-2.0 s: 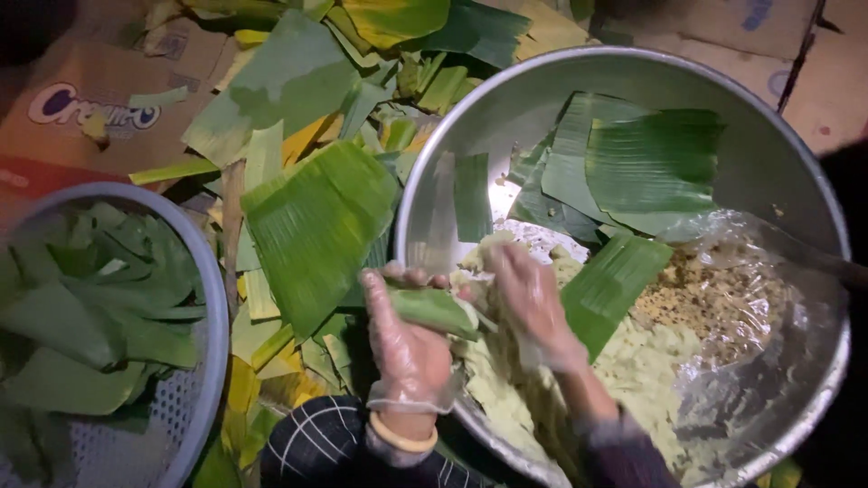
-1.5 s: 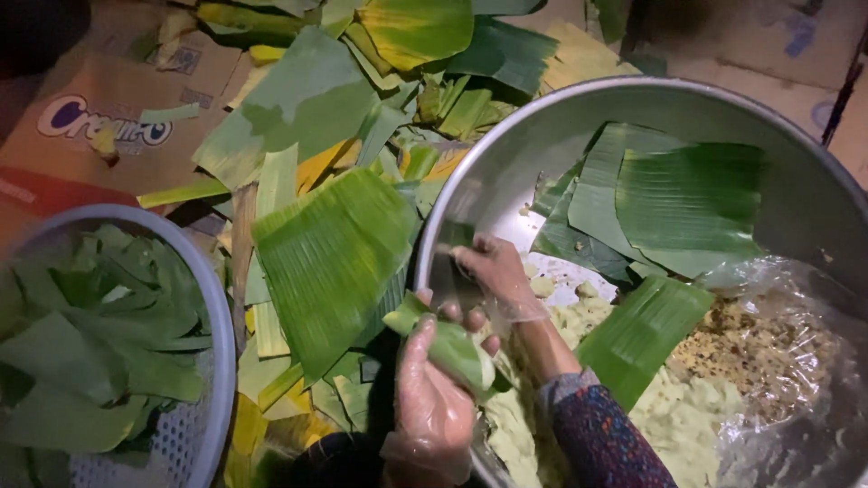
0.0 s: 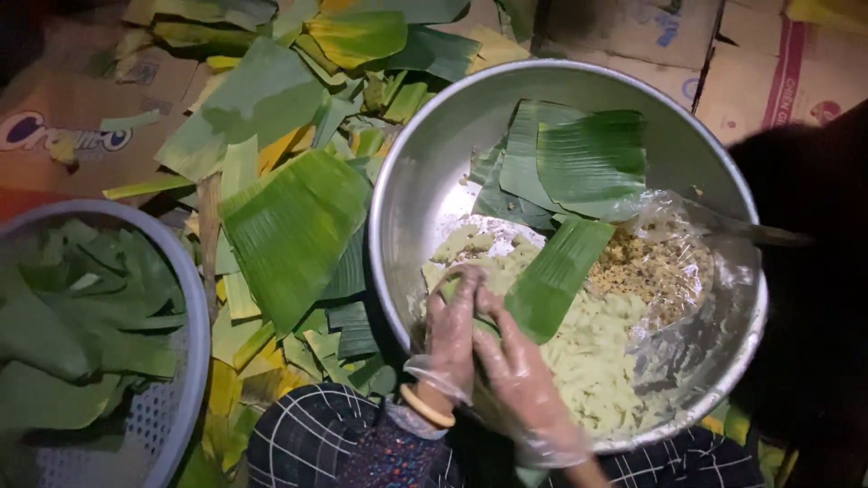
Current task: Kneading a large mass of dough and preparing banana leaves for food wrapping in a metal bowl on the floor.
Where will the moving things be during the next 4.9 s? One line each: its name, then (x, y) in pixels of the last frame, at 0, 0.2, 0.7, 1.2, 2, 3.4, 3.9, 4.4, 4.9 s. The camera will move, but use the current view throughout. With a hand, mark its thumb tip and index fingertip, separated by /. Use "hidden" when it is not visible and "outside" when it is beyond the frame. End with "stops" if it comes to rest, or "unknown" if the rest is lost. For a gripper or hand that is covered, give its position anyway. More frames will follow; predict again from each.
folded banana leaf parcel: (468, 306) (465, 317) (446, 361) hidden hidden hidden hidden hidden hidden
large glossy banana leaf sheet: (591, 160) (591, 160) (591, 160) (591, 160) (631, 122) (546, 284) (516, 292) stops
pale square banana leaf sheet: (526, 153) (526, 153) (526, 153) (526, 153) (594, 126) hidden hidden hidden hidden
angular pale banana leaf scrap: hidden hidden hidden hidden hidden hidden (497, 192) (319, 117) (317, 113)
long yellow-tipped leaf strip: hidden hidden hidden hidden (591, 161) (635, 175) (615, 181) (615, 181) (638, 178)
left hand: (470, 271)/(485, 276) (459, 278)/(475, 279) (404, 310)/(437, 326) unknown
right hand: (482, 336)/(475, 301) (480, 336)/(464, 315) (435, 371)/(434, 347) (538, 399)/(550, 343) (562, 376)/(556, 384) (558, 377)/(553, 382) (565, 376)/(566, 362) (550, 387)/(544, 373) (546, 392)/(540, 392)

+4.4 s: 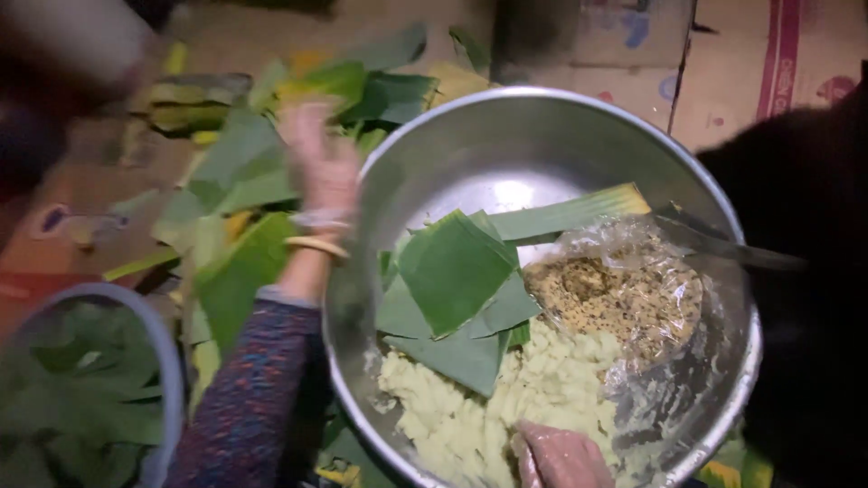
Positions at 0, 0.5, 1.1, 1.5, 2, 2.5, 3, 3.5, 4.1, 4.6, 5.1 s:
dark green square banana leaf: (453, 270) (453, 270) (453, 270) (453, 270) (439, 245) (446, 247) (463, 226) (425, 316) (431, 311) (422, 314) (251, 289)
long yellow-tipped leaf strip: (567, 213) (608, 200) (243, 152) (252, 110) stops
left hand: (339, 146)/(327, 114) (533, 209)/(547, 196) (336, 242)/(314, 198) (422, 290)/(429, 303) (462, 301)/(454, 267) (417, 273)/(377, 249) (420, 238)/(424, 226) (379, 314)/(378, 300) (375, 319)/(372, 283) (368, 326)/(370, 275) (218, 312)/(171, 285)
right hand: (517, 444)/(515, 426) (516, 448)/(515, 445) (523, 437)/(523, 418) (524, 434)/(524, 417) (528, 434)/(531, 415) (524, 437)/(525, 418) (531, 439)/(527, 420) (522, 439)/(521, 424) stops

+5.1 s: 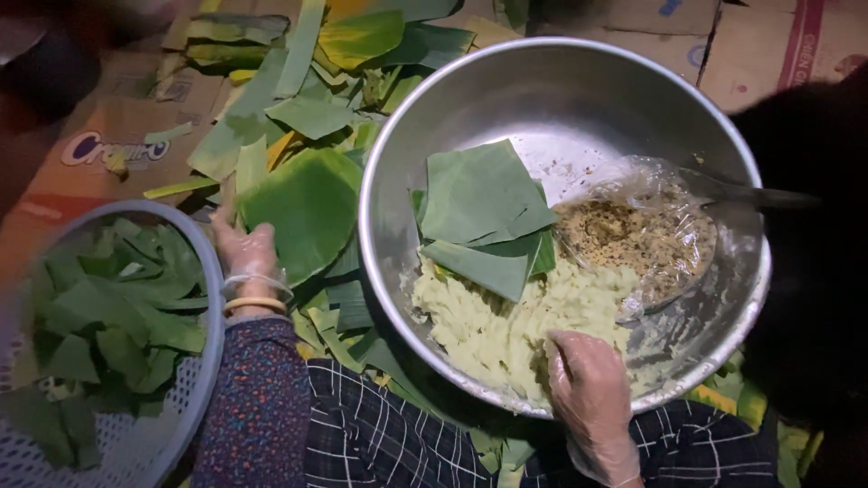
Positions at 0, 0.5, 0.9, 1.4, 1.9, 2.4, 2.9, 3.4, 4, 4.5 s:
small rounded banana leaf wrapper: hidden (472, 219) (461, 180) (481, 213) stops
pale green dough portion: hidden hidden hidden hidden hidden (488, 372) (498, 326) (467, 300) (502, 337) (490, 328)
left hand: (271, 228)/(229, 198) (494, 243)/(482, 204) (454, 189)/(451, 181) (422, 294)/(422, 268) (426, 292)/(440, 276) (470, 282)/(473, 268) (505, 285)/(530, 280) (460, 291)/(452, 258) (480, 339)/(498, 293) (479, 300)/(494, 293)
right hand: (550, 350)/(551, 337) (551, 349)/(555, 334) (549, 345)/(552, 336) (493, 353)/(491, 338) (465, 358)/(475, 370) (497, 389)/(510, 392) (495, 347)/(503, 282) (470, 376)/(478, 383) (505, 316)/(493, 299) (499, 332)/(492, 312)

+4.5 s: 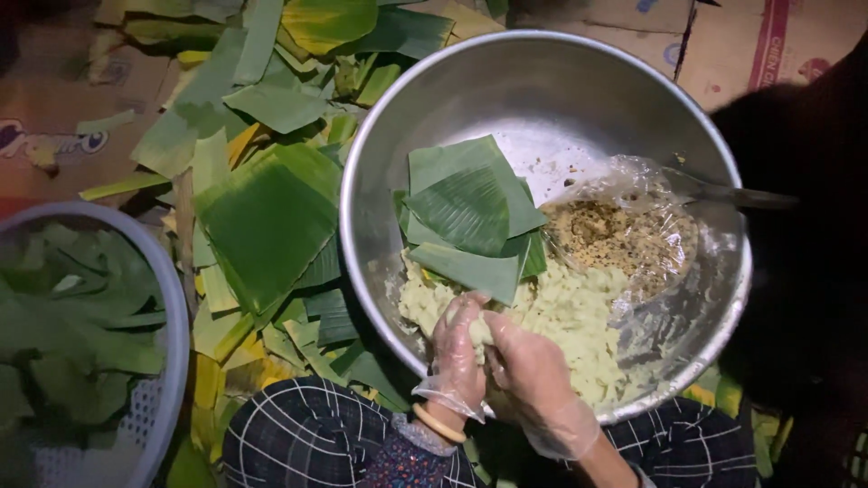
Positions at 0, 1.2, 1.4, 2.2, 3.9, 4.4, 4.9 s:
pale green dough portion: (480, 335) (484, 316) (499, 308) (497, 314) (451, 313) (533, 353) (524, 359)
pinch of brown filling: hidden (589, 231) (579, 228) (504, 314) hidden hidden hidden
left hand: (468, 307)/(483, 298) (490, 289)/(498, 287) (519, 318)/(514, 284) (470, 295)/(509, 282) (452, 287)/(455, 278) (485, 240)/(478, 206) (464, 202)/(457, 200)
right hand: (489, 339)/(480, 318) (590, 234)/(583, 218) (584, 233)/(578, 237) (511, 334)/(498, 305) (523, 367)/(519, 353) (539, 332)/(522, 318) (517, 348)/(500, 335)

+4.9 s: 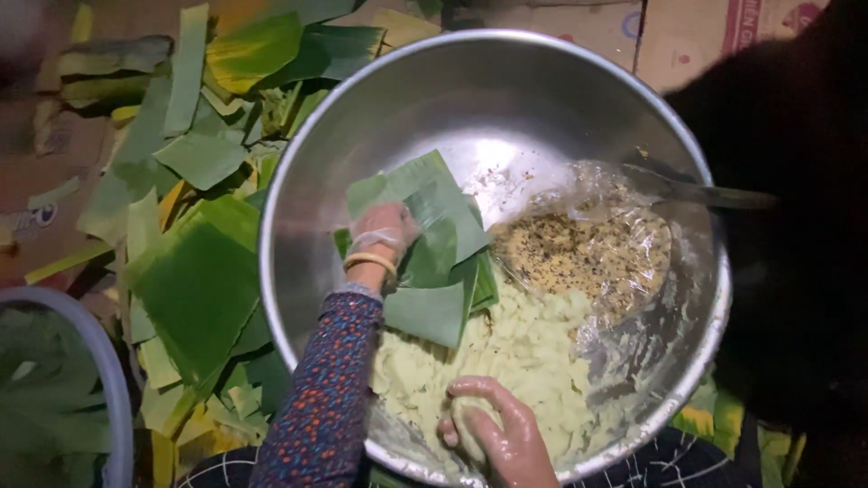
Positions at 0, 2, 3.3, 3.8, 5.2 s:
small rounded banana leaf wrapper: (423, 237) (430, 345) (416, 373) (419, 354) (386, 372)
pale green dough portion: (473, 423) (417, 380) (395, 388) (404, 368) hidden
left hand: (416, 231)/(410, 229) (382, 348)/(402, 334) (343, 356)/(389, 372) (378, 353)/(393, 337) (373, 368)/(401, 353)
right hand: (464, 411)/(447, 396) (432, 436)/(426, 374) (546, 375)/(556, 338) (470, 457)/(394, 411) (443, 423)/(385, 403)

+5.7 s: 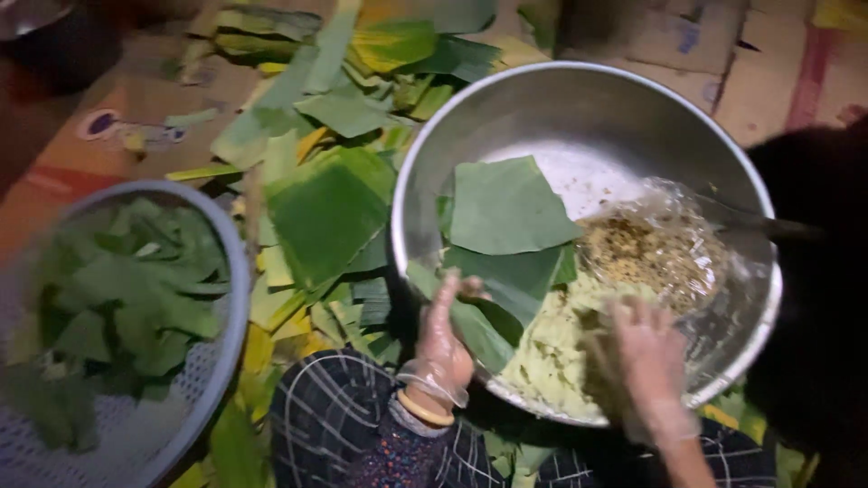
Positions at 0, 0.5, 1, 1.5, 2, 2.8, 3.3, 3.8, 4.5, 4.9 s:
large glossy banana leaf sheet: (509, 279) (509, 279) (509, 279) (509, 279) (515, 284) (518, 252) (518, 252) (518, 254) (534, 247) (521, 258)
pale square banana leaf sheet: (509, 209) (509, 209) (509, 209) (509, 209) (512, 193) (520, 188) stops
small rounded banana leaf wrapper: (468, 323) (495, 353) (405, 386) hidden hidden hidden hidden hidden hidden hidden
small banana leaf sliver: (624, 316) (734, 413) hidden hidden hidden hidden hidden hidden hidden hidden
left hand: (452, 276)/(454, 276) (503, 304)/(515, 341) (382, 345)/(387, 344) (360, 250)/(343, 214) (528, 226)/(532, 223) (582, 398)/(589, 386) (545, 352)/(546, 346) (503, 261)/(464, 217) (475, 246)/(465, 227) (465, 264)/(467, 238)
right hand: (584, 339)/(600, 313) (699, 403)/(725, 363) (481, 401)/(477, 382) (569, 360)/(585, 334) (563, 354)/(574, 338) (634, 373)/(631, 326) (660, 380)/(640, 329) (566, 356)/(575, 336) (568, 353)/(572, 341) (569, 354)/(569, 342)

